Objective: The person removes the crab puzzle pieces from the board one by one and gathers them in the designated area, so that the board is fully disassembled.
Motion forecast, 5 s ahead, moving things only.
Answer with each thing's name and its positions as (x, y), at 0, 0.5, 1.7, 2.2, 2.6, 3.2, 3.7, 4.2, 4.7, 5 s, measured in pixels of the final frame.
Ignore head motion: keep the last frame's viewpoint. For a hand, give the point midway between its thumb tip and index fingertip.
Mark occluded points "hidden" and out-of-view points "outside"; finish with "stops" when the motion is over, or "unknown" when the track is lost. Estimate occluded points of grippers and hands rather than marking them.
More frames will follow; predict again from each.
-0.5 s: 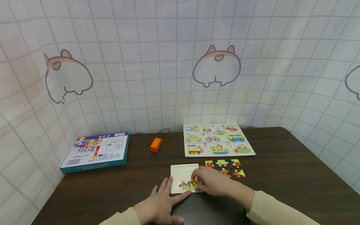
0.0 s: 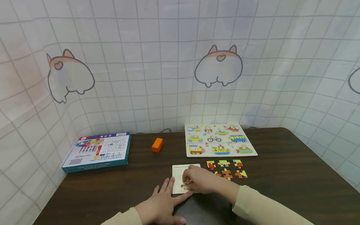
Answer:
crab puzzle edge piece with rainbow stripes: (186, 186) (186, 186) (232, 187) stops
right hand: (186, 184) (186, 182) (228, 183) (233, 184) (232, 185) (232, 185) (221, 176) (196, 183) (196, 179) (198, 177)

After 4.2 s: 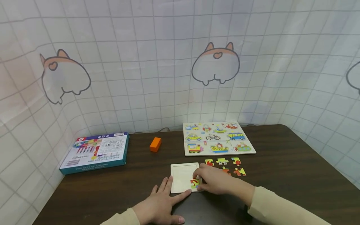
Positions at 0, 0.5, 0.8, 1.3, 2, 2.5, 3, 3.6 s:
crab puzzle corner piece with red striped legs: (195, 184) (194, 183) (197, 182) (235, 173) (248, 185) (246, 184) stops
right hand: (195, 182) (194, 178) (197, 176) (231, 168) (244, 176) (246, 182) (245, 182) unknown

